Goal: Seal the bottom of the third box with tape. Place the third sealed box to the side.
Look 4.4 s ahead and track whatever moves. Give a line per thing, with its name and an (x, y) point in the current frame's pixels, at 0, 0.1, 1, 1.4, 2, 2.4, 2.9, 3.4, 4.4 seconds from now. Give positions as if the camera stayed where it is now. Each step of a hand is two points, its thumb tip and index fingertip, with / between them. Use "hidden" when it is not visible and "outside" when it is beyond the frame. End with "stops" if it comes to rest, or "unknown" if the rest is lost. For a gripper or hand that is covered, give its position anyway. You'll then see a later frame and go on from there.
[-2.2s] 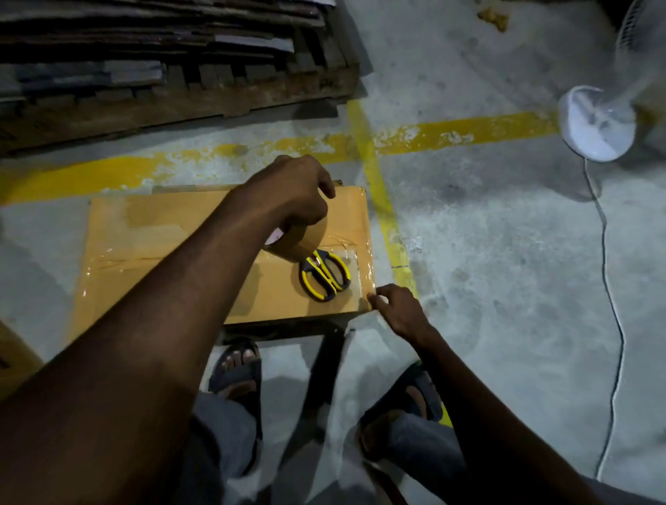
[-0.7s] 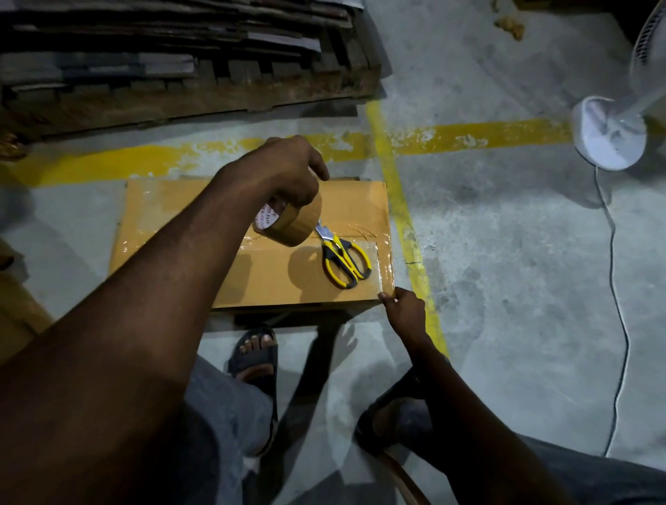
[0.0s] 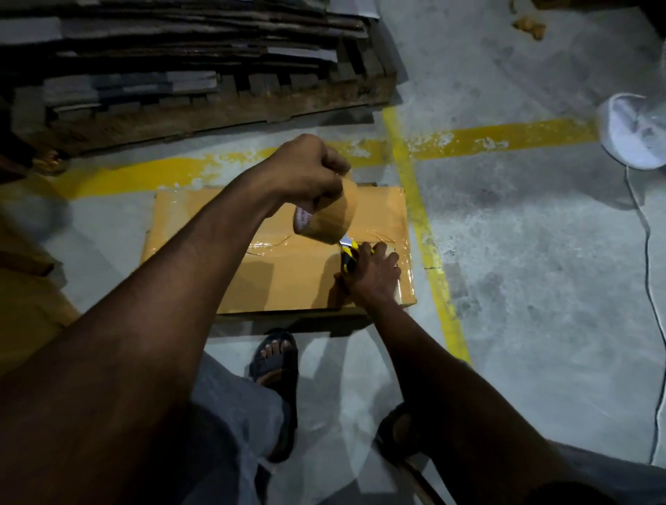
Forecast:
roll of brown packing tape: (326, 210) (348, 202) (450, 413) (445, 394) (427, 354) (436, 350) (497, 299) (514, 286) (508, 287)
yellow and black scissors: (355, 254) (358, 253) (553, 384) (554, 379) (538, 365) (502, 350) (549, 357) (514, 330) (519, 328)
left hand: (336, 190)/(347, 162) (356, 191)/(368, 150) (412, 356)/(452, 302) (411, 352)/(448, 307) (398, 343)/(399, 276) (407, 341)/(430, 306) (470, 308)/(474, 280) (474, 313)/(470, 277) (336, 235)/(327, 204)
right hand: (338, 278)/(362, 253) (353, 271)/(373, 255) (519, 380)/(482, 329) (513, 374)/(476, 324) (496, 359)/(473, 318) (473, 356)/(454, 309) (487, 299)/(493, 284) (505, 297)/(522, 285) (357, 219)/(366, 195)

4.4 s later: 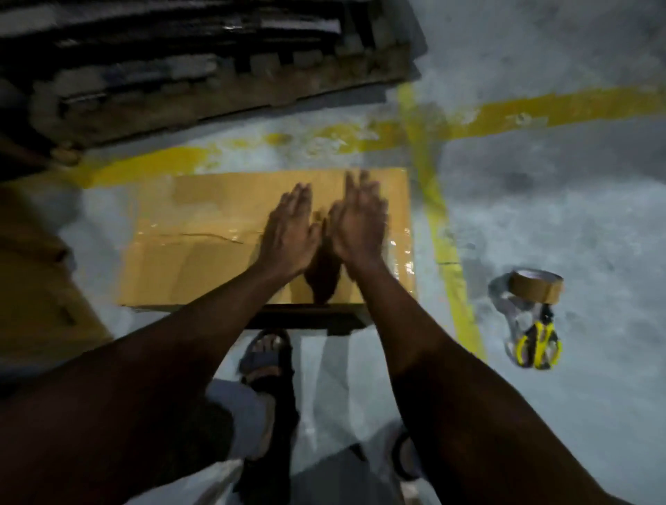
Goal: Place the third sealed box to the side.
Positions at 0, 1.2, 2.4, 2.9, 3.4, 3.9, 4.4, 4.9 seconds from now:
brown cardboard box: (268, 239) (269, 148) (304, 199) (305, 192) (302, 214) (316, 214) (307, 206) (314, 193)
left hand: (316, 221)/(306, 185) (100, 148)/(87, 166) (116, 227)/(125, 238) (134, 204)/(122, 182) (161, 215)/(164, 200) (219, 278)/(220, 260) (142, 248)/(143, 270) (230, 236)/(221, 210)
right hand: (338, 202)/(354, 175) (439, 113)/(464, 133) (495, 220)/(504, 229) (365, 186)/(378, 189) (377, 288)/(388, 285) (407, 260)/(419, 256) (448, 238)/(470, 251) (397, 235)/(413, 222)

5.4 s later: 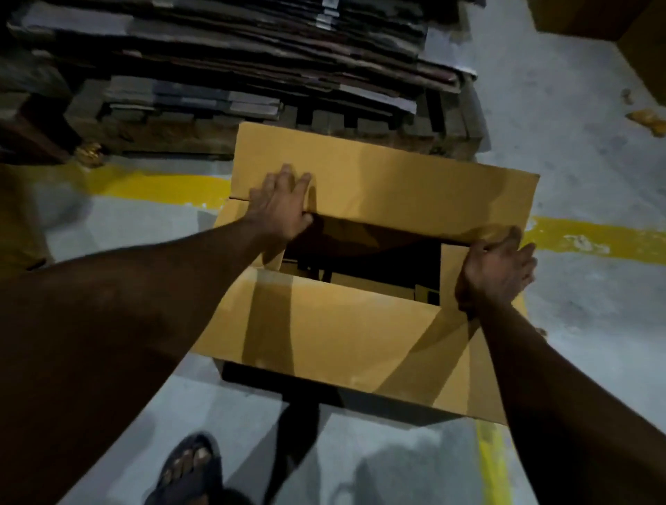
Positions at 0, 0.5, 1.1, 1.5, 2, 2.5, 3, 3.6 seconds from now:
brown cardboard box: (364, 276) (373, 290) (357, 308) (300, 235) outside hidden hidden hidden
left hand: (309, 215)/(303, 171) (328, 161)/(312, 144) (245, 249)/(223, 225) (123, 225)/(84, 198) unknown
right hand: (480, 244)/(514, 234) (574, 230)/(545, 227) (498, 302)/(522, 308) (451, 180)/(485, 183) outside unknown

